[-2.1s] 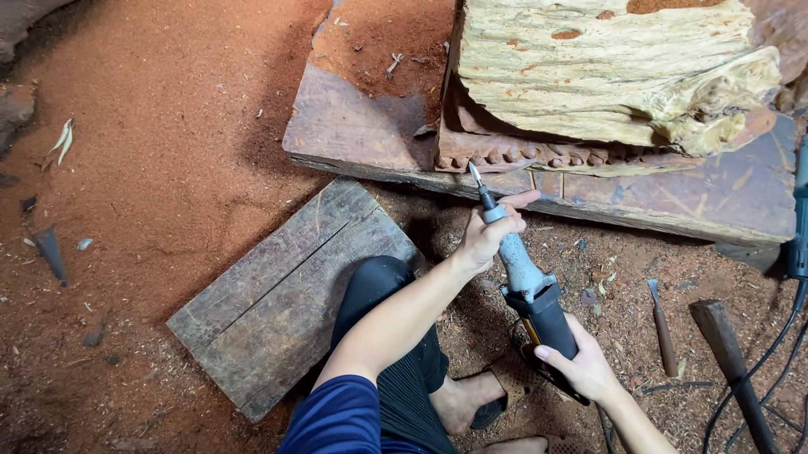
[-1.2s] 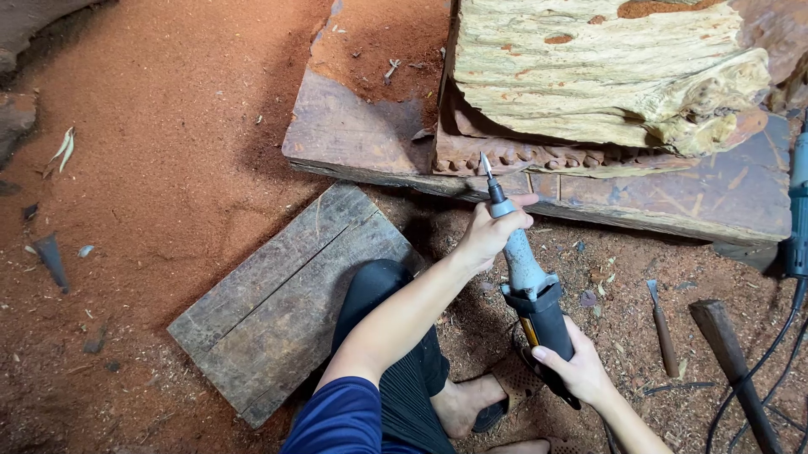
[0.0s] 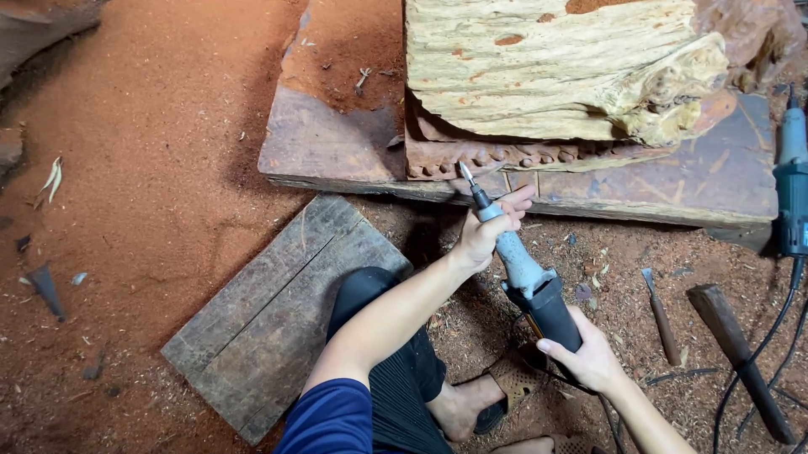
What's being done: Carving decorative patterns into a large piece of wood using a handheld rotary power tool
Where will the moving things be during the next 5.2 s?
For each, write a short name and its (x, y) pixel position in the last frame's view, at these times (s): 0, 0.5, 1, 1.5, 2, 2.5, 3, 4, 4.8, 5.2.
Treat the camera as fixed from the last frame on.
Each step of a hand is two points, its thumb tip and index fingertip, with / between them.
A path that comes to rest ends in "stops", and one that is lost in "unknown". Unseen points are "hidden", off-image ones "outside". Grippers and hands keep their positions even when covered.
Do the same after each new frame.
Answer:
black and grey rotary die grinder with orange label: (533, 289) (530, 288) (526, 291) (524, 287) (534, 290) (533, 287) (538, 288) (537, 294) (535, 285) (535, 307)
left hand: (518, 224)/(515, 225) (524, 218)/(527, 214) (525, 223)/(519, 227) (524, 220)/(532, 218) (526, 222)/(537, 212) (525, 220)/(533, 219) (529, 222)/(539, 214) (544, 219)/(553, 210) (536, 213)/(548, 204) (545, 242)/(551, 235)
right hand: (542, 344)/(552, 309) (532, 340)/(539, 306) (526, 339)/(535, 305) (523, 336)/(532, 302) (541, 340)/(547, 305) (542, 338)/(547, 306) (546, 339)/(550, 304) (538, 348)/(537, 320) (537, 335)/(541, 299) (546, 357)/(536, 325)

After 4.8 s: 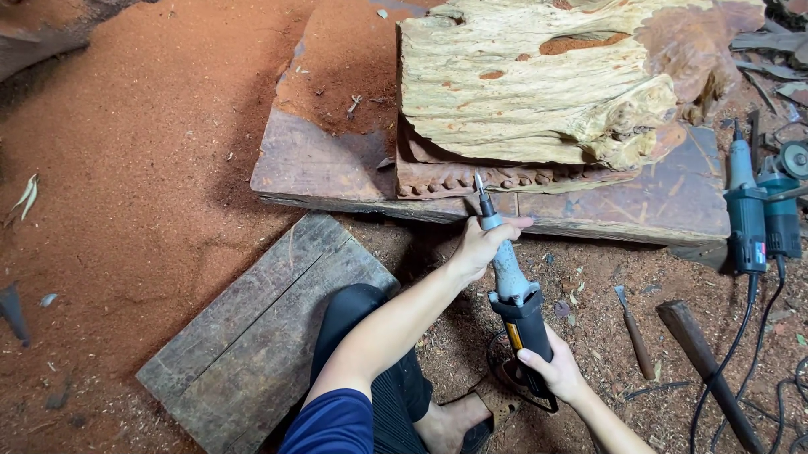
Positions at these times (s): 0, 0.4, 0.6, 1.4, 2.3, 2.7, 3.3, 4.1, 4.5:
black and grey rotary die grinder with orange label: (518, 303) (518, 323) (522, 352) (593, 417) (635, 407) (585, 396) (560, 371) (555, 335) (544, 308)
left hand: (517, 233)/(528, 225) (526, 260)/(531, 253) (527, 270)/(525, 265) (595, 333)/(591, 327) (334, 268)/(328, 248) (584, 345)/(598, 333) (552, 273)/(564, 249) (541, 226)/(550, 216) (537, 208)/(527, 183)
right hand: (520, 352)/(523, 316) (530, 373)/(519, 343) (554, 412)/(526, 379) outside/(629, 429) (608, 441)/(599, 421) (574, 440)/(580, 421) outside/(594, 435) outside/(618, 383) outside/(602, 356)

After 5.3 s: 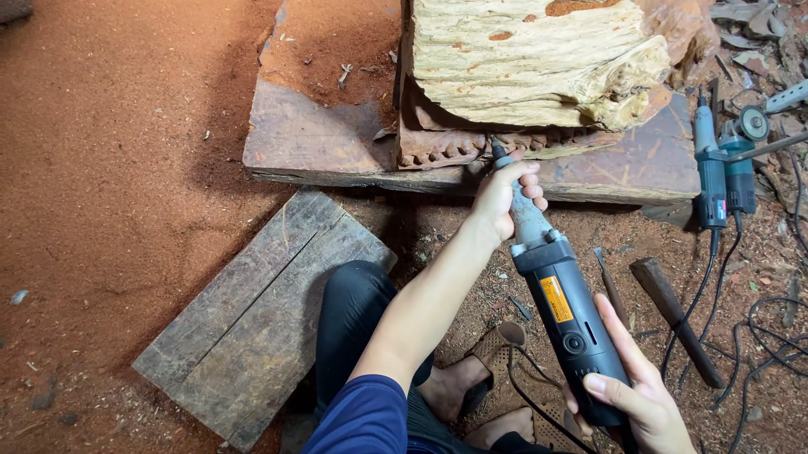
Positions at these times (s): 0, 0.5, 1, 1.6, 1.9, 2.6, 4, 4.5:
black and grey rotary die grinder with orange label: (544, 257) (548, 263) (540, 257) (541, 245) (547, 240) (552, 241) (560, 233) (560, 237)
left hand: (537, 166)/(527, 149) (543, 174)/(529, 169) (532, 160)/(521, 167) (536, 154)/(527, 172) (535, 149)/(527, 167) stops
right hand: (589, 382)/(600, 296) (594, 391)/(603, 305) (590, 381)/(598, 293) (593, 371)/(598, 284) (607, 364)/(608, 279) (616, 363)/(616, 278) (632, 354)/(624, 267) (635, 351)/(624, 266)

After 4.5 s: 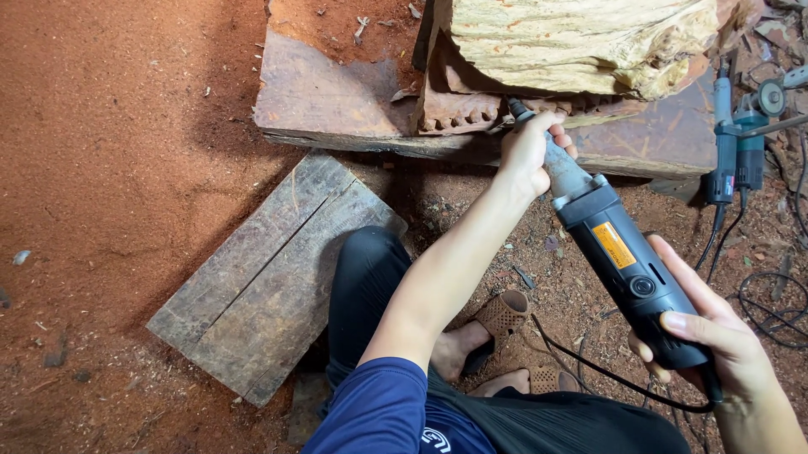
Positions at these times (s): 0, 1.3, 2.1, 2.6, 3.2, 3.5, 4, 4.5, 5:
black and grey rotary die grinder with orange label: (590, 208) (591, 210) (575, 233) (540, 250) (505, 255) (494, 256) (474, 252) (445, 249) (488, 258)
left hand: (565, 117)/(556, 131) (572, 121)/(567, 133) (569, 141)/(562, 148) (556, 162)/(542, 168) (538, 177)/(527, 179) (533, 179)/(522, 178) (522, 183)/(512, 163) (505, 193)/(497, 174) (524, 180)/(510, 171)
right hand: (666, 323)/(655, 239) (665, 332)/(659, 248) (625, 352)/(628, 273) (562, 360)/(578, 294) (505, 352)/(529, 298) (487, 349)/(513, 297) (455, 341)/(487, 292) (407, 338)/(437, 284) (468, 327)/(468, 307)

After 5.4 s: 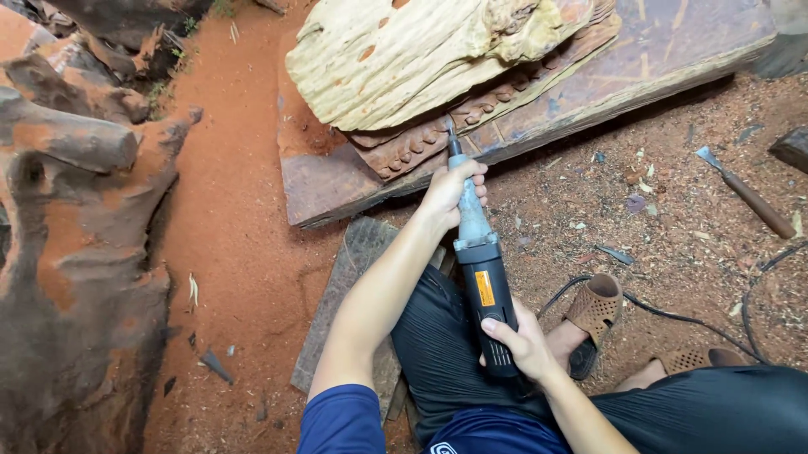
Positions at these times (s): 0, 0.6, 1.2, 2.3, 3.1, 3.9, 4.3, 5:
black and grey rotary die grinder with orange label: (478, 252) (450, 261) (431, 262) (565, 227) (517, 208) (521, 196) (529, 187) (534, 176)
left hand: (486, 169)/(481, 171) (477, 185)/(470, 174) (469, 191)/(468, 174) (509, 135)/(503, 124) (491, 111)/(482, 126) (496, 103)/(489, 119) (498, 97)/(491, 115) (497, 92)/(493, 115)
right hand: (483, 323)/(487, 311) (437, 325)/(443, 319) (409, 321)/(416, 322) (629, 345)/(630, 250) (546, 330)/(560, 226) (549, 325)/(556, 208) (567, 315)/(565, 195) (584, 297)/(572, 174)

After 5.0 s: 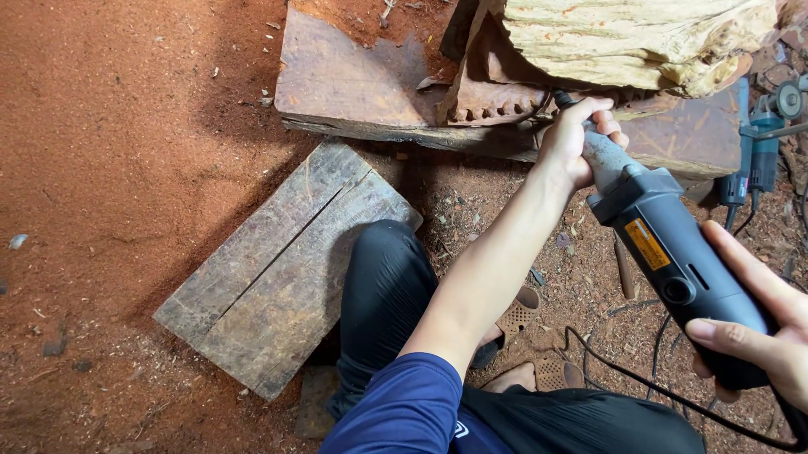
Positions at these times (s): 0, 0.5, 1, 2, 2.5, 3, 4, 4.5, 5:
black and grey rotary die grinder with orange label: (638, 199) (637, 213) (633, 226) (630, 230) (627, 281) (611, 245) (601, 234) (597, 237) (595, 240)
left hand: (612, 101)/(592, 120) (615, 116)/(595, 130) (613, 128)/(593, 137) (614, 138)/(592, 140) (619, 190)/(627, 176) (601, 165)/(602, 144) (586, 155)/(588, 138) (587, 161)/(588, 138) (584, 164)/(591, 158)
right hand: (691, 329)/(710, 218) (688, 344)/(706, 240) (674, 347)/(688, 253) (671, 337)/(674, 256) (662, 383)/(667, 305) (635, 338)/(647, 269) (623, 326)/(638, 258) (613, 327)/(629, 261) (609, 327)/(623, 262)

